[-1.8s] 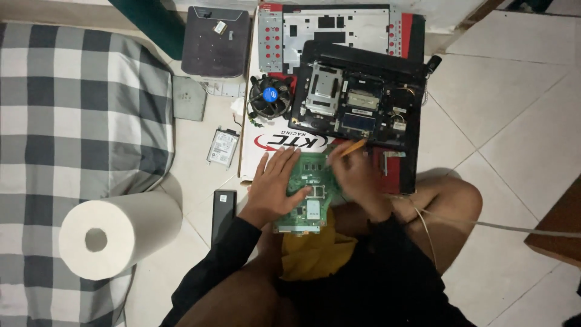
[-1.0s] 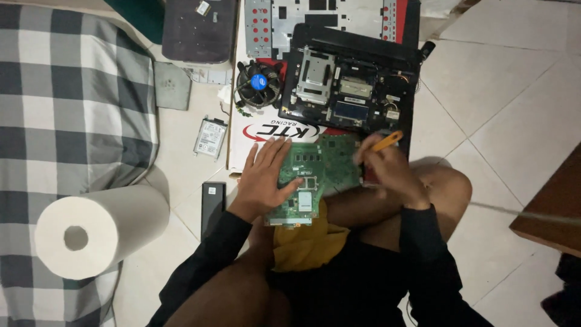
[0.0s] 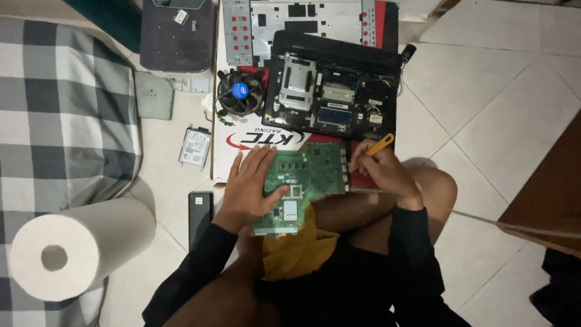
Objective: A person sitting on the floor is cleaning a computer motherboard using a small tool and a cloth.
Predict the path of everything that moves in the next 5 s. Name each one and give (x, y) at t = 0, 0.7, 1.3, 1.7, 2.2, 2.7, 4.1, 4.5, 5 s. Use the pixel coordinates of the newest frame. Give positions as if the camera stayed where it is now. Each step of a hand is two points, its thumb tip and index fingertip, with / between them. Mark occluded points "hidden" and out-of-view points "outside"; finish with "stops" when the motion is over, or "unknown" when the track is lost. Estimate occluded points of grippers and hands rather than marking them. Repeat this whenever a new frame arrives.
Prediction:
green motherboard: (296, 182) (304, 186) (333, 197) (351, 211) (335, 225) (347, 211) (340, 201) stops
small brush with orange handle: (374, 149) (382, 162) (407, 208) (400, 244) (432, 259) (391, 236) (367, 269) (381, 251) (374, 265)
left hand: (289, 187)/(275, 148) (313, 185)/(303, 146) (336, 216)/(316, 214) (342, 250)/(346, 223) (336, 230)/(346, 218) (340, 235)/(363, 210) (322, 250)/(367, 205) (339, 246)/(369, 210) (329, 248)/(365, 209)
right hand: (362, 155)/(355, 158) (362, 158)/(360, 158) (366, 190)/(367, 172) (374, 216)/(368, 205) (413, 250)/(401, 229) (403, 218)/(374, 228) (362, 258)/(352, 264) (378, 246)/(367, 247) (366, 261)/(353, 263)

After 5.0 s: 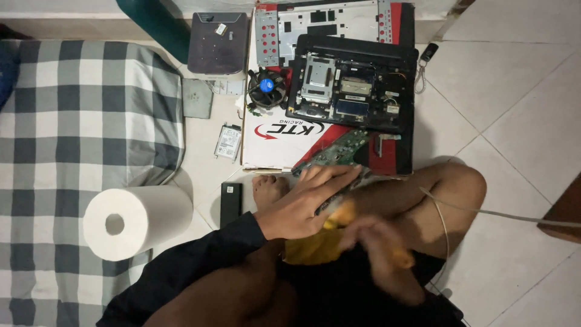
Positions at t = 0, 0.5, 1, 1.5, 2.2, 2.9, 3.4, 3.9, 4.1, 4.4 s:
small brush with orange handle: (374, 233) (394, 212) (379, 231) (383, 217) (401, 191) (398, 209) (402, 216) (392, 215) (372, 230) (371, 230)
left hand: (327, 206)/(357, 169) (338, 201)/(354, 167) (338, 201)/(355, 167) (340, 201)/(356, 169) (333, 200)/(353, 168) (319, 205)/(355, 167) (329, 207)/(354, 170) (317, 207)/(352, 171) (321, 207)/(353, 169) (325, 205)/(354, 172)
right hand: (366, 230)/(354, 231) (378, 215)/(373, 202) (384, 237)/(364, 212) (423, 225)/(360, 229) (408, 188)/(397, 188) (402, 207)/(387, 210) (414, 208)/(394, 209) (392, 209)/(371, 220) (382, 215)/(367, 222) (380, 219)/(369, 221)

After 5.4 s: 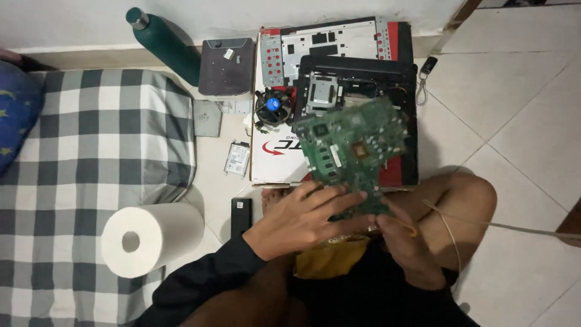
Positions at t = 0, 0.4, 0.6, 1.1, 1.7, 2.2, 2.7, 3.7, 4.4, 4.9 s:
green motherboard: (350, 154) (350, 137) (315, 143) (290, 128) (294, 133) (292, 136) (305, 140) (346, 186) (354, 192) (353, 197)
small brush with orange handle: (402, 226) (398, 211) (391, 198) (373, 230) (377, 224) (378, 231) (379, 228) (379, 217) (395, 233) (376, 222)
left hand: (342, 226)/(370, 212) (285, 176)/(278, 136) (298, 177)/(309, 168) (280, 164)/(272, 199) (286, 168)/(276, 204) (285, 167)/(287, 186) (294, 172)/(289, 202) (314, 203)/(329, 206) (320, 192)/(304, 219) (307, 207)/(316, 197)
right hand: (383, 219)/(369, 196) (380, 219)/(372, 200) (379, 206)/(375, 189) (366, 232)/(351, 227) (368, 229)/(351, 220) (371, 239)/(351, 229) (370, 235)/(354, 229) (368, 201)/(357, 208) (380, 222)/(369, 236) (358, 217)/(345, 220)

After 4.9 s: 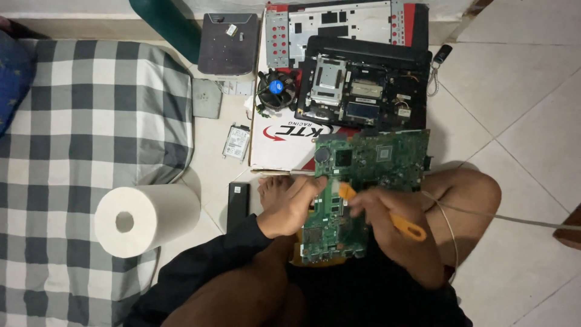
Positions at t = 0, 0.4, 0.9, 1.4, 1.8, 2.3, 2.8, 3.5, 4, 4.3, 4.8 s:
green motherboard: (359, 184) (357, 185) (350, 163) (343, 158) (344, 158) (355, 169) (356, 182) (353, 183) (358, 191) (360, 189) (362, 183)
small brush with orange handle: (381, 211) (369, 215) (365, 226) (351, 239) (363, 235) (398, 204) (397, 189) (407, 192) (407, 190) (396, 191) (374, 210)
left hand: (311, 193)/(321, 183) (314, 176)/(314, 195) (310, 158)/(302, 186) (302, 150)/(298, 182) (303, 152)/(297, 182) (315, 158)/(306, 193) (323, 178)/(328, 189) (318, 173)/(319, 195) (325, 209)/(339, 174) (327, 210)/(337, 165) (335, 220)/(342, 168)
right hand: (363, 205)/(350, 208) (354, 210)/(342, 212) (349, 225)/(339, 224) (342, 231)/(333, 239) (353, 227)/(344, 235) (387, 190)/(371, 207) (389, 181)/(373, 190) (404, 183)/(389, 189) (399, 174)/(378, 191) (386, 181)/(371, 184) (375, 203)/(353, 205)

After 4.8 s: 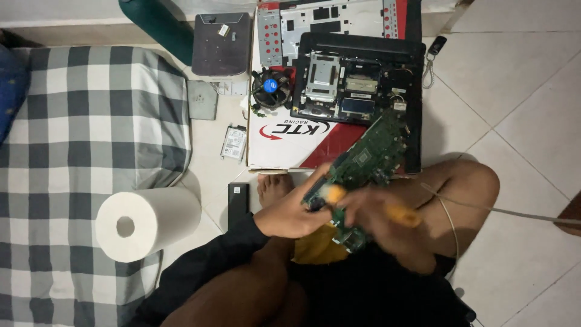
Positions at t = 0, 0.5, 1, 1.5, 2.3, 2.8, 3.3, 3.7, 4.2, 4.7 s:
green motherboard: (358, 177) (361, 185) (369, 176) (357, 189) (347, 185) (343, 189) (343, 189) (341, 187) (347, 186) (319, 176)
small brush with orange handle: (370, 204) (422, 176) (370, 219) (419, 179) (387, 220) (388, 208) (395, 198) (381, 208) (456, 207) (388, 176)
left hand: (331, 215)/(338, 162) (323, 222)/(330, 163) (328, 217)/(332, 162) (325, 219)/(347, 174) (311, 186)/(315, 179) (322, 173)/(321, 196) (332, 184)/(326, 180) (329, 180)/(335, 171) (330, 177)/(316, 172) (317, 165)/(299, 163)
right hand: (372, 197)/(349, 200) (419, 163)/(389, 187) (370, 201)/(355, 219) (416, 173)/(398, 188) (370, 202)/(363, 221) (385, 184)/(364, 202) (386, 175)/(367, 195) (377, 184)/(361, 208) (449, 192)/(448, 194) (380, 168)/(377, 157)

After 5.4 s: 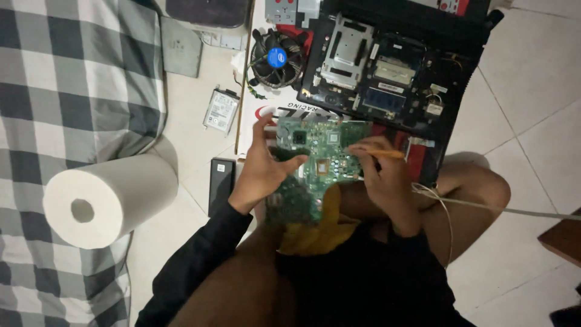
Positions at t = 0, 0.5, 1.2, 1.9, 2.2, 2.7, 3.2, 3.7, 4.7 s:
green motherboard: (313, 165) (318, 151) stops
small brush with orange handle: (375, 153) (363, 139) (365, 128) (354, 121) (369, 120) (350, 134) (368, 114) (372, 120) (373, 149)
left hand: (310, 158)/(276, 115) (324, 186)/(327, 164) (328, 187)/(327, 165) (327, 185)/(331, 163) (326, 185)/(331, 162) (326, 185)/(330, 163) (325, 186)/(331, 162) (326, 185)/(332, 161) (326, 184)/(334, 158)
right hand: (359, 148)/(350, 148) (346, 146)/(347, 145) (345, 141)/(345, 141) (337, 128)/(336, 128) (350, 126)/(351, 125) (336, 136)/(338, 136) (347, 123)/(345, 125) (347, 129)/(348, 131) (356, 155)/(358, 153)

